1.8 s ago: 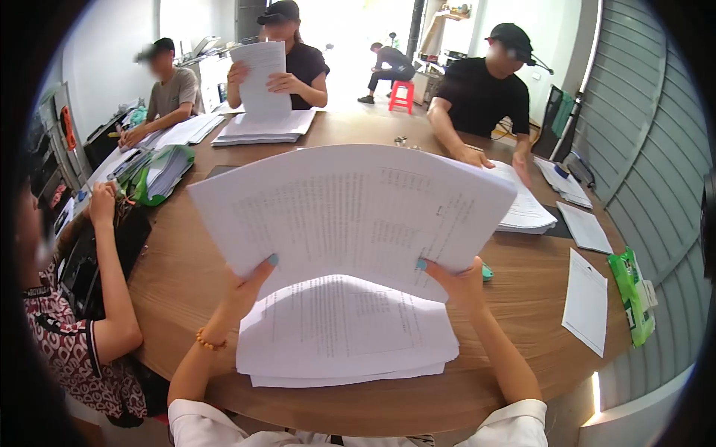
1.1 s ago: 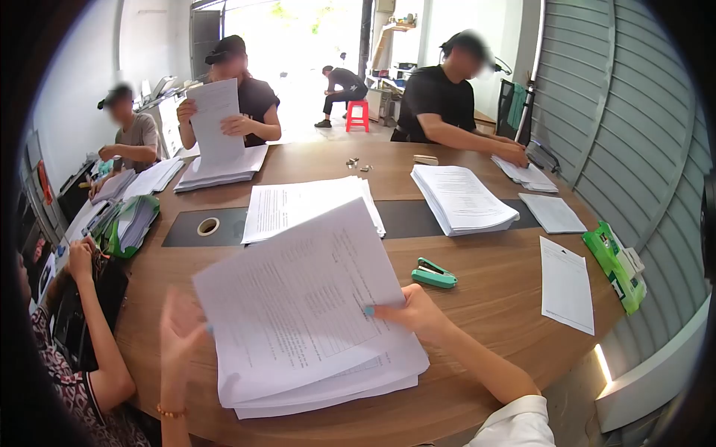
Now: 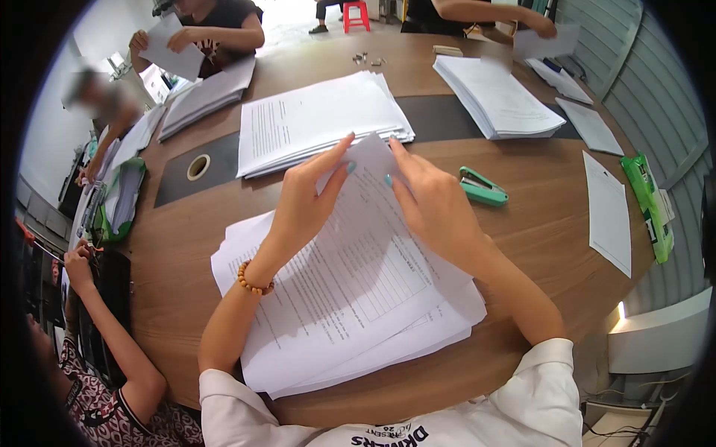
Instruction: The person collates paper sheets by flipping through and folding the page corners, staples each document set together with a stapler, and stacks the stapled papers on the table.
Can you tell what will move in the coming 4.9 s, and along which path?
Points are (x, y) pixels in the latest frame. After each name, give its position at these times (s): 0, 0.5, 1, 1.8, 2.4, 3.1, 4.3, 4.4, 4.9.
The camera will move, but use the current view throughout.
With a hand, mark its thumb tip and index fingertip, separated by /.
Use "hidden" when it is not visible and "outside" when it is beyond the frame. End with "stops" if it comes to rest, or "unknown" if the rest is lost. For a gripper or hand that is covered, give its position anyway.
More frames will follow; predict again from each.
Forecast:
set of printed paper sheets: (352, 274) (359, 269) (361, 272) (362, 282) (359, 284) (357, 287) (352, 144) (352, 116) (333, 39)
teal stapler: (483, 188) (483, 188) (483, 188) (433, 182) (430, 184) (422, 188) (485, 184) stops
left hand: (349, 169)/(351, 135) (355, 160)/(364, 134) (359, 166)/(368, 153) (365, 183)/(376, 174) (366, 182)/(378, 175) (372, 189)/(378, 177) (275, 44)/(277, 34) (262, 31)/(266, 23) (185, 163)/(180, 155)
right hand: (399, 184)/(396, 145) (404, 165)/(394, 147) (403, 173)/(397, 149) (437, 200)/(430, 164) (438, 201)/(429, 165) (422, 201)/(419, 173) (475, 180)/(460, 134) (458, 179)/(429, 121) (370, 13)/outside

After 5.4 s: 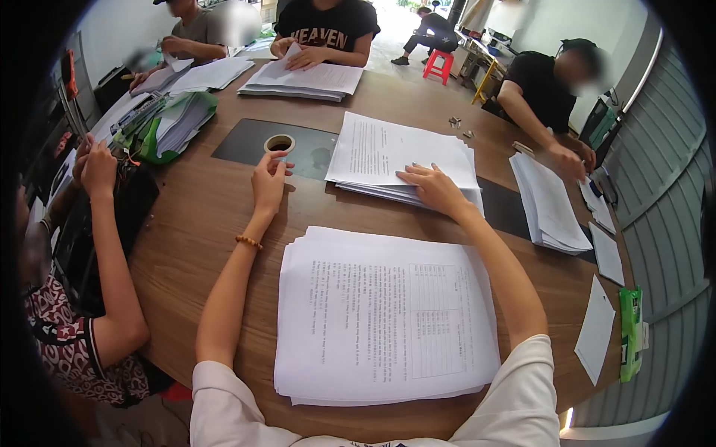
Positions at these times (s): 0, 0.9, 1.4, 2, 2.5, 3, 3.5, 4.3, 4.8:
set of printed paper sheets: (401, 156) (422, 169) stops
set of printed paper sheets: (386, 316) (402, 324) (407, 325) (399, 327) (409, 326) (405, 331) (405, 334) (417, 327) (406, 333)
left hand: (282, 162)/(286, 154) (461, 282)/(464, 255) (458, 281)/(473, 253) (450, 287)/(456, 283) (453, 285)/(457, 282) (467, 295)/(456, 296) (471, 301)/(476, 294) (475, 289)/(479, 285) (469, 299)/(466, 293)
right hand: (421, 184)/(400, 172) (489, 287)/(491, 271) (488, 287)/(482, 275) (484, 268)/(488, 257) (501, 269)/(494, 270) (484, 266)/(484, 254) (478, 267)/(482, 254) (505, 263)/(498, 263) (485, 266)/(485, 255)

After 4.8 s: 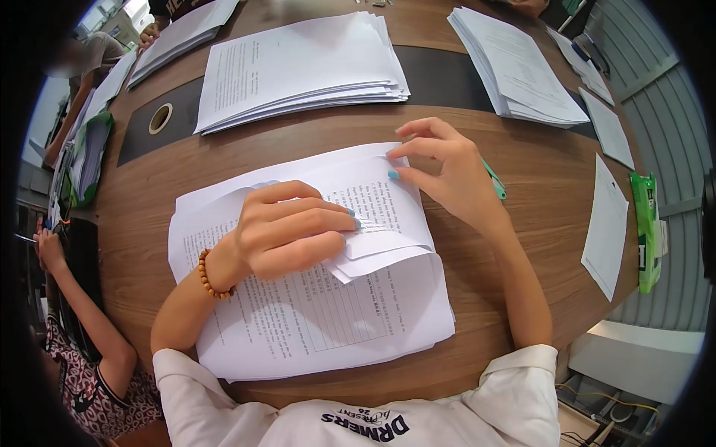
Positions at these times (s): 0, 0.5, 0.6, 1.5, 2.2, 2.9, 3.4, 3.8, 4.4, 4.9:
set of printed paper sheets: (313, 285) (313, 284) (314, 285) (315, 288) (315, 290) (316, 290) (316, 284) (314, 187) (281, 114) (272, 139)
left hand: (346, 247)/(333, 240) (354, 228)/(351, 221) (351, 252)/(350, 247) (352, 253)/(354, 250) (353, 251)/(330, 243) (353, 251)/(331, 243) (349, 230)/(339, 217) (160, 144)/(70, 91) (109, 221)/(104, 187) (136, 242)/(115, 206)
right hand: (402, 169)/(398, 153) (404, 201)/(407, 210) (422, 166)/(413, 190) (399, 164)/(399, 164) (397, 169)/(393, 152) (394, 167)/(385, 155) (391, 195)/(386, 185) (432, 168)/(425, 154) (438, 177)/(453, 138) (439, 190)/(443, 157)

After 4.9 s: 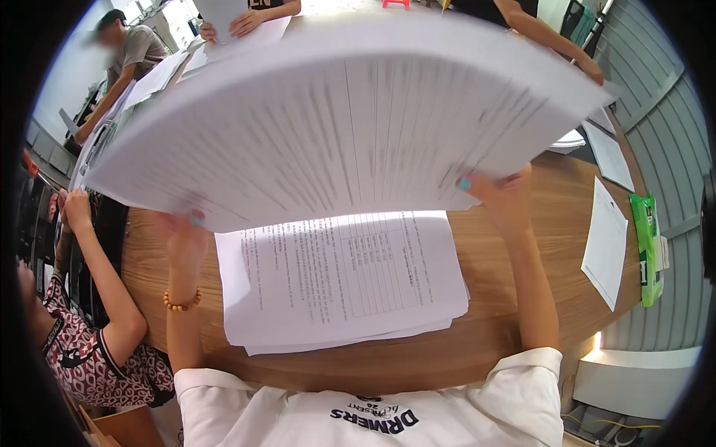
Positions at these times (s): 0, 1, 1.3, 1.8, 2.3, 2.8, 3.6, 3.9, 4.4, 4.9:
set of printed paper sheets: (347, 129) (337, 159) (338, 134) (349, 136) (351, 137) (348, 226) (355, 248) (356, 248) (358, 253) (356, 256)
left hand: (198, 198)/(181, 166) (218, 196)/(208, 172) (230, 188)/(217, 170) (241, 197)/(227, 179) (234, 196)/(222, 178) (256, 150)/(259, 108) (389, 163)/(394, 147) (389, 160)/(397, 141) (390, 163)/(398, 148) (392, 167)/(396, 160)
right hand: (458, 176)/(461, 153) (426, 189)/(428, 171) (421, 196)/(425, 181) (422, 204)/(425, 189) (421, 193)/(421, 182) (421, 256)/(415, 243) (428, 178)/(426, 155) (423, 180)/(426, 155) (423, 174)/(424, 154) (478, 193)/(486, 167)

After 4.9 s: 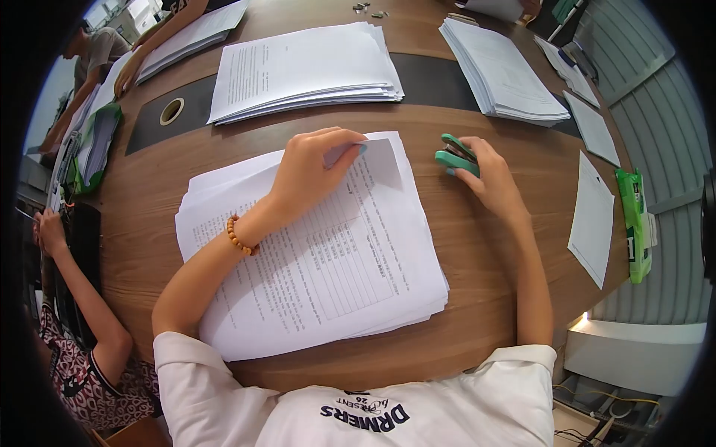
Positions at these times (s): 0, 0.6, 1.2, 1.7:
teal stapler: (459, 156) (410, 158) (404, 157) (462, 155)
left hand: (356, 150)/(360, 141) (355, 152)/(363, 142) (372, 176)/(382, 144) (352, 133)/(360, 112)
right hand: (455, 171)/(464, 143) (413, 175)/(409, 143) (409, 172)/(408, 149) (458, 168)/(467, 144)

